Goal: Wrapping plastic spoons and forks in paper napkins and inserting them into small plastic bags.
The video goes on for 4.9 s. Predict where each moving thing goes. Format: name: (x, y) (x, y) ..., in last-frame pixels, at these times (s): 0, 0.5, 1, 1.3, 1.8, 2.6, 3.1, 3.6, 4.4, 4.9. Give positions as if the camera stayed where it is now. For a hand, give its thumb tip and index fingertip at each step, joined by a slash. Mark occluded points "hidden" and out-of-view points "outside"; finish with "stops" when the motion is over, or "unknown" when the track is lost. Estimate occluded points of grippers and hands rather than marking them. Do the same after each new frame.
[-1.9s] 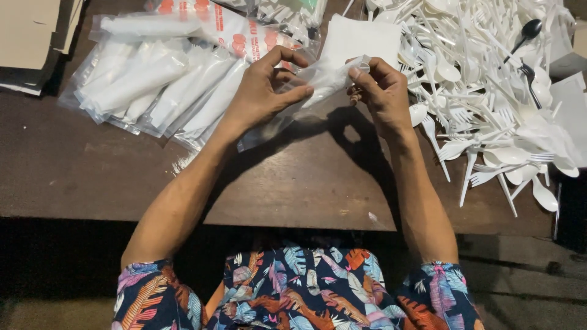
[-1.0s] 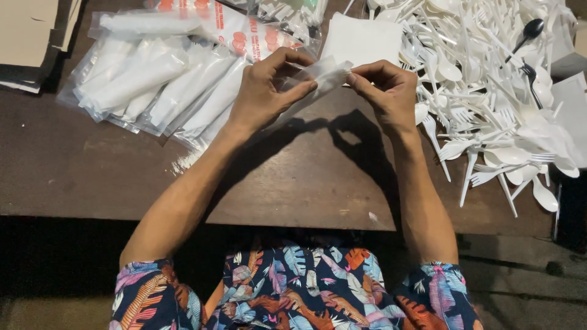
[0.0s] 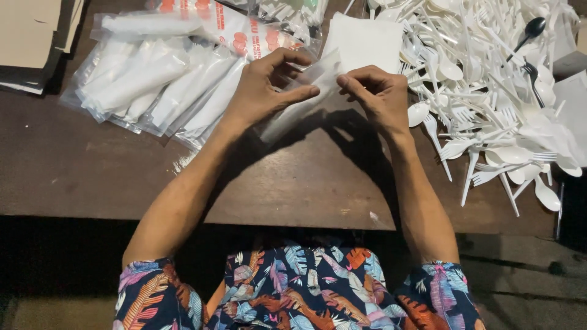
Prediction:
small clear plastic bag: (299, 103) (297, 109) (298, 118) (304, 118) (298, 115) (280, 124) (279, 125) (280, 124) (279, 121) (284, 110)
napkin-wrapped cutlery roll: (298, 107) (298, 113) (302, 119) (306, 118) (301, 117) (282, 124) (280, 125) (281, 125) (281, 121) (286, 111)
paper-wrapped toothpick: hidden hidden hidden hidden hidden hidden hidden hidden (310, 32) (333, 19)
left hand: (317, 94)/(311, 65) (314, 92)/(307, 83) (316, 99)/(312, 97) (318, 108)/(316, 93) (312, 118)/(311, 104) (287, 124)/(290, 111) (289, 129)/(291, 118) (287, 130)/(291, 116) (286, 123)/(290, 113) (294, 112)/(301, 92)
right hand: (339, 79)/(339, 81) (343, 77)/(344, 80) (342, 77)/(346, 77) (346, 73)/(351, 72) (347, 61)/(347, 62) (296, 53)/(301, 51) (289, 47)/(286, 40) (296, 38)/(296, 33) (312, 27)/(308, 20) (351, 14)/(360, 3)

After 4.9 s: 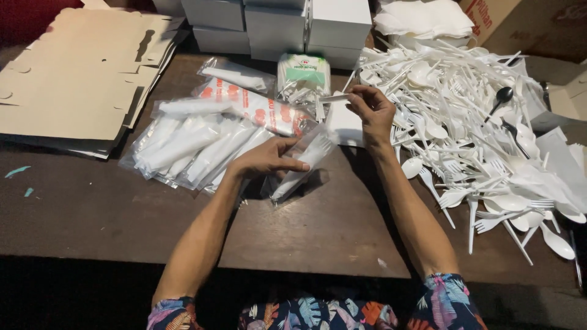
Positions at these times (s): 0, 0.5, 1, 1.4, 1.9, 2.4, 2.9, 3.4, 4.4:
small clear plastic bag: (299, 167) (307, 160) (308, 163) (307, 168) (308, 170) (308, 170) (310, 170) (316, 173) (317, 172)
napkin-wrapped cutlery roll: (301, 168) (309, 160) (310, 164) (309, 170) (309, 171) (310, 171) (311, 172) (316, 176) (317, 175)
paper-wrapped toothpick: (336, 98) (363, 117) (355, 123) (348, 129) (343, 134) (329, 146) hidden hidden hidden
left hand: (307, 168)/(312, 152) (313, 161)/(314, 145) (315, 165)/(317, 150) (317, 171)/(322, 155) (317, 170)/(320, 155) (320, 174)/(323, 158) (319, 173)/(321, 160) (325, 172)/(327, 159) (326, 172)/(327, 160)
right hand: (349, 94)/(356, 86) (382, 111)/(391, 103) (374, 114)/(382, 108) (365, 121)/(371, 114) (359, 125)/(367, 118) (345, 141)/(346, 138) (369, 123)/(330, 143) (331, 157)/(331, 155) (330, 165)/(327, 158)

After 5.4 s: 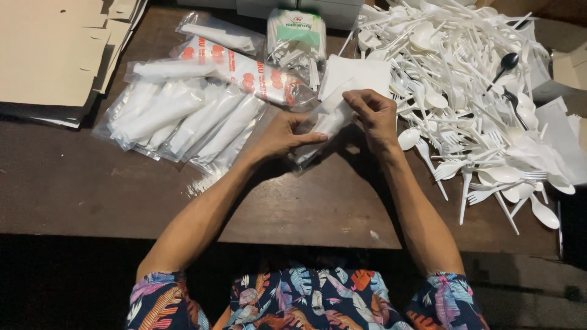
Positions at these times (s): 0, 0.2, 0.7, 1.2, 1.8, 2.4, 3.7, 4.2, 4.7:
small clear plastic bag: (323, 126) (322, 125) (319, 121) (328, 68) (193, 96) (197, 105) stops
napkin-wrapped cutlery roll: (324, 129) (323, 128) (319, 124) (328, 70) (193, 98) (197, 107) stops
white plastic spoon: hidden hidden hidden hidden hidden hidden hidden (545, 96) (586, 66)
left hand: (327, 142)/(323, 135) (324, 136)/(320, 130) (316, 124)/(315, 119) (318, 127)/(319, 138) (324, 152)/(306, 132) (323, 146)/(323, 141) stops
right hand: (347, 94)/(346, 93) (349, 94)/(350, 92) (354, 98)/(355, 97) (374, 68)/(375, 71) (231, 93)/(238, 93) (389, 88)/(396, 80) (522, 115)/(523, 114) (539, 97)/(544, 94) outside

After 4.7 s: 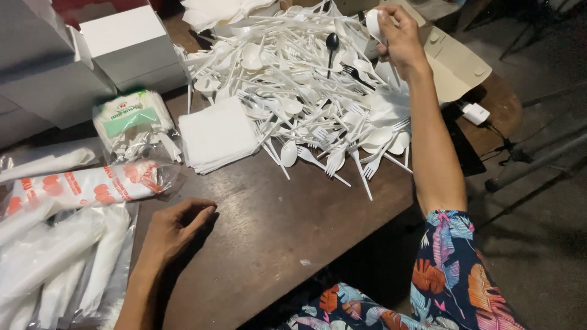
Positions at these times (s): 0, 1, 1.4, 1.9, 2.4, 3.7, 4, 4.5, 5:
white plastic spoon: (377, 27) (338, 19) (321, 15) (329, 53) (273, 113) (257, 117) (243, 80) stops
white plastic fork: hidden hidden (310, 13) (340, 32) (272, 110) (250, 115) hidden hidden hidden
left hand: (212, 213)/(215, 207) (216, 212)/(220, 211) (218, 213)/(220, 209) (215, 210)/(216, 206) (213, 208)/(214, 200) (212, 209)/(214, 207) (211, 210)/(213, 206) (210, 210)/(211, 208) (202, 204)/(202, 195)
right hand: (381, 10)/(375, 16) (292, 74)/(286, 63) (303, 17)/(305, 19) outside (262, 84)/(250, 86) (252, 128)/(244, 125) (253, 97)/(256, 84) (237, 107)/(241, 100) (235, 98)/(231, 92)

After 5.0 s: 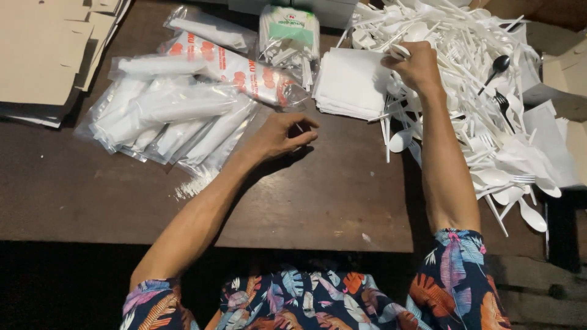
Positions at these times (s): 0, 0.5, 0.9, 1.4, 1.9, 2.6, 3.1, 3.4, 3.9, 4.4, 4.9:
white plastic spoon: (400, 53) (434, 52) (482, 78) (367, 133) (362, 123) (345, 142) (395, 117) (356, 120) (317, 157) (312, 164) (311, 163)
white plastic fork: hidden (423, 42) (477, 68) (359, 132) (355, 122) (334, 141) (310, 76) (291, 75) (302, 77) (310, 84) (329, 107)
white paper napkin: (353, 80) (369, 71) (379, 109) (317, 157) stops
left hand: (315, 136)/(317, 128) (351, 79)/(330, 12) (347, 94)/(348, 92) (301, 142)/(293, 136) (298, 152)/(300, 140) (323, 138)/(325, 123) (271, 90)/(266, 87) (268, 87)/(261, 74) (270, 91)/(268, 81) (274, 93)/(273, 84) (293, 109)/(290, 103)
right hand: (384, 63)/(384, 56) (397, 62)/(400, 54) (432, 88)/(433, 77) (356, 146)/(355, 136) (354, 142)/(364, 120) (339, 149)/(331, 144) (399, 127)/(384, 103) (353, 129)/(357, 112) (323, 166)/(311, 151) (319, 166)/(309, 154) (342, 134)/(347, 129)

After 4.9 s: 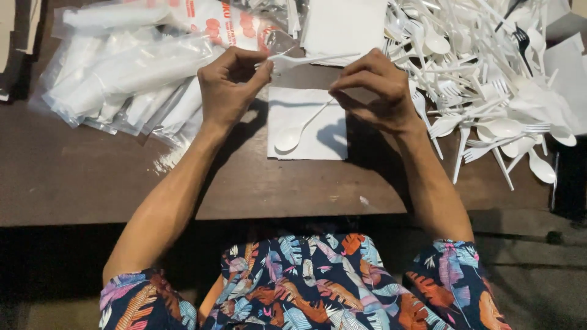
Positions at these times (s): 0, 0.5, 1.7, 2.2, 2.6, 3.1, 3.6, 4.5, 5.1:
white plastic fork: (310, 60) (316, 79) (298, 127) (299, 125) (303, 122) (302, 122) (282, 143) stops
left hand: (271, 65)/(267, 57) (285, 84)/(279, 79) (280, 93)/(276, 91) (284, 86)/(283, 71) (289, 88)/(287, 70) (300, 101)/(300, 85) (307, 120)/(312, 103) (309, 124)/(300, 115) (307, 127)/(296, 118)
right hand: (330, 92)/(335, 86) (331, 79)/(329, 72) (321, 122)/(310, 115) (321, 120)/(314, 108) (328, 116)/(320, 107) (327, 114)/(325, 106) (329, 110)/(323, 89) (330, 115)/(324, 110) (321, 123)/(314, 113)

